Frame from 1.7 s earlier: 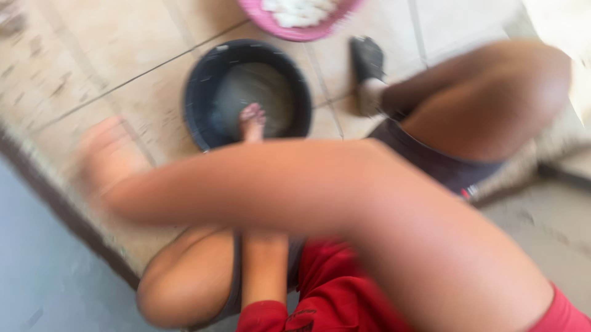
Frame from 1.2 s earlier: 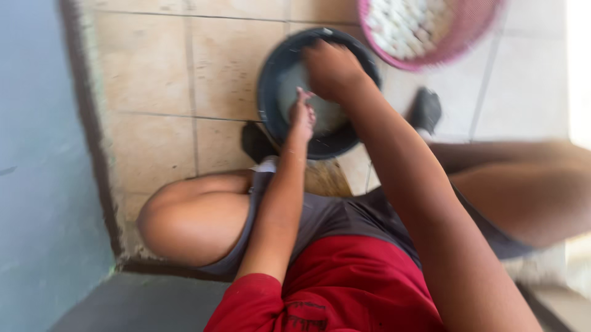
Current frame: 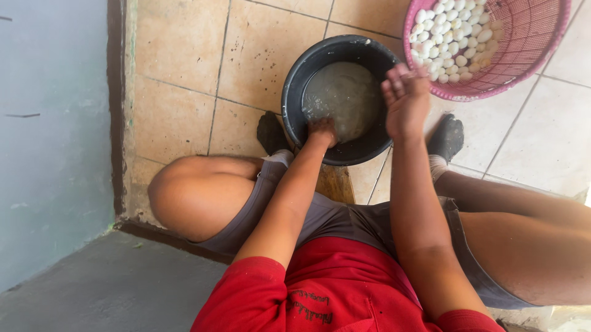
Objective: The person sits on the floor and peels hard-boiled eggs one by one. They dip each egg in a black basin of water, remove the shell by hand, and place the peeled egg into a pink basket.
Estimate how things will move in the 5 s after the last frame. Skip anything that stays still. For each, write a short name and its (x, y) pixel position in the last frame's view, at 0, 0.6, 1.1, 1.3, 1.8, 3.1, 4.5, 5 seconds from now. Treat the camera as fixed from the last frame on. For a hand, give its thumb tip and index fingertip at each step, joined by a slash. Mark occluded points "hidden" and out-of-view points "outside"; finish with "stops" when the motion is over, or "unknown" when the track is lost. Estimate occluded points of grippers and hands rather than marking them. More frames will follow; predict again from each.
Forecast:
left hand: (332, 135)/(331, 118) (331, 134)/(339, 120) (345, 106)/(338, 95) (352, 95)/(348, 92) (348, 87)/(350, 82) (342, 135)/(343, 133) (346, 89)/(347, 89) (349, 86)/(351, 79)
right hand: (416, 77)/(414, 65) (353, 134)/(355, 120) (346, 116)/(348, 106) (347, 106)/(347, 89) (344, 98)/(348, 85) (351, 131)/(351, 130) (348, 101)/(348, 87) (352, 92)/(354, 85)

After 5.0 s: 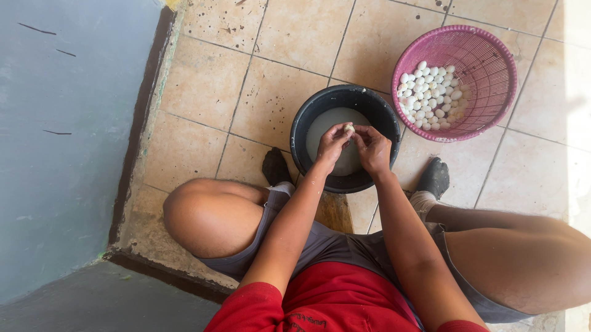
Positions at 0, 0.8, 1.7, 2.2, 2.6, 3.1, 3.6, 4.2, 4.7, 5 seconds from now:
small boiled quail egg: (348, 127) (353, 122) (362, 126) (360, 131) (355, 128) (351, 127) (353, 127) (357, 129) (354, 126) (354, 125)
right hand: (355, 135)/(356, 129) (359, 127)/(360, 125) (364, 124)/(364, 125) (367, 125)/(365, 129) (370, 126)/(368, 128) (359, 131)/(363, 131) (366, 129)/(369, 124) (372, 123)/(373, 126) (363, 125)/(361, 127) (362, 127)/(362, 128)

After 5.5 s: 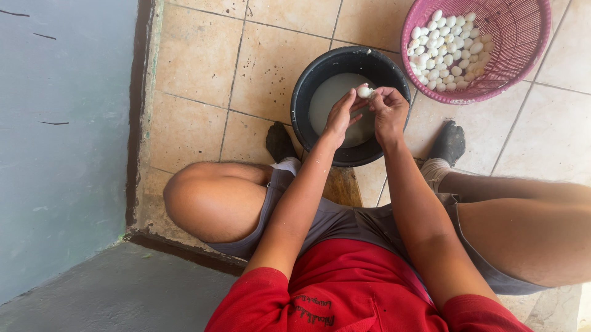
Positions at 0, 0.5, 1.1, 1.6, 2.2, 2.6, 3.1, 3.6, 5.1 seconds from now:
small boiled quail egg: (365, 91) (354, 90) (356, 94) (358, 96) (349, 94) (348, 99) (360, 97) hidden hidden
left hand: (353, 90)/(365, 86) (347, 88)/(356, 90) (353, 90)/(360, 97) (352, 91)/(362, 88) (341, 85)/(354, 84) (342, 88)/(358, 96) (361, 99)/(369, 101) (336, 137)/(338, 132) (421, 65)/(418, 59)
right hand: (373, 92)/(373, 93) (372, 95)/(374, 92) (364, 98)/(366, 94) (366, 96)/(363, 98) (385, 91)/(381, 93) (360, 106)/(361, 97) (372, 94)/(375, 95) (357, 127)/(363, 110) (342, 154)/(342, 147)

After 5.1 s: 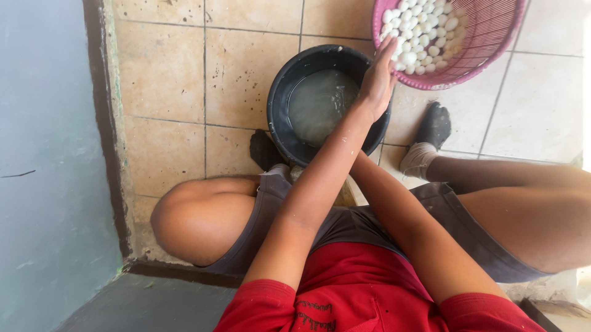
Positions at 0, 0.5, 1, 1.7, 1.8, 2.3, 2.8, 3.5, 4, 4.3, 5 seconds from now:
small yellowish quail egg: hidden hidden (339, 105) (337, 98) (336, 96) (340, 96) (337, 95) (337, 97) (329, 96) (325, 96) (334, 96)
left hand: (390, 49)/(389, 42) (333, 94)/(334, 92) (332, 106)/(338, 107) (334, 101)/(337, 92) (334, 100)/(335, 92) (337, 100)/(340, 93) (335, 99)/(340, 92) (339, 99)/(344, 88) (329, 98)/(333, 91) (329, 100)/(327, 94) (333, 97)/(339, 86)
right hand: (325, 149)/(325, 142) (338, 144)/(340, 141) (338, 111)/(341, 101) (340, 105)/(342, 97) (342, 103)/(344, 97) (348, 97)/(350, 98) (343, 96)/(344, 96) (347, 96)/(345, 99) (363, 89)/(361, 91) (332, 107)/(334, 98) (341, 102)/(341, 104)

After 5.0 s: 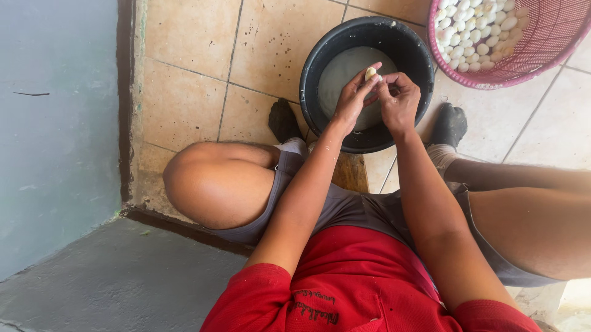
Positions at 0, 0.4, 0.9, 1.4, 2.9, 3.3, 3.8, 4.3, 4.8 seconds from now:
small yellowish quail egg: (371, 74) (363, 71) (374, 74) (375, 76) (465, 70) hidden hidden hidden hidden
left hand: (372, 75)/(379, 65) (364, 71)/(369, 60) (373, 73)/(384, 66) (372, 74)/(381, 64) (361, 116)/(353, 92) (346, 135)/(345, 125) (352, 94)/(338, 83) (343, 88)/(348, 94) (343, 78)/(353, 70)
right hand: (379, 81)/(379, 83) (392, 80)/(400, 68) (384, 76)/(388, 79) (383, 78)/(384, 82) (483, 59)/(473, 53) (462, 67)/(461, 61) (372, 128)/(379, 102) (381, 85)/(373, 85) (378, 66)/(367, 61)

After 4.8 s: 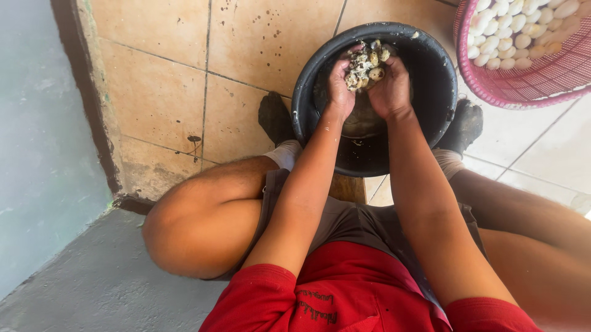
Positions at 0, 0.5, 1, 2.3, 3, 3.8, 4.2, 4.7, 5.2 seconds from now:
small boiled quail egg: hidden hidden hidden (374, 87) (379, 92) (383, 95) (377, 81) (384, 86) (380, 75)
left hand: (345, 60)/(358, 50) (344, 106)/(347, 99) (343, 105)/(345, 97) (374, 86)/(375, 79) (376, 87)/(379, 84) (378, 86)/(389, 81) (374, 83)/(378, 72) (381, 81)/(388, 73) (370, 75)/(379, 64)
right hand: (389, 55)/(376, 47) (368, 107)/(381, 84) (360, 133)/(361, 130) (380, 103)/(385, 100) (386, 99)/(390, 99) (402, 91)/(403, 92) (387, 100)/(391, 97) (391, 92)/(389, 93) (392, 94)/(400, 85)

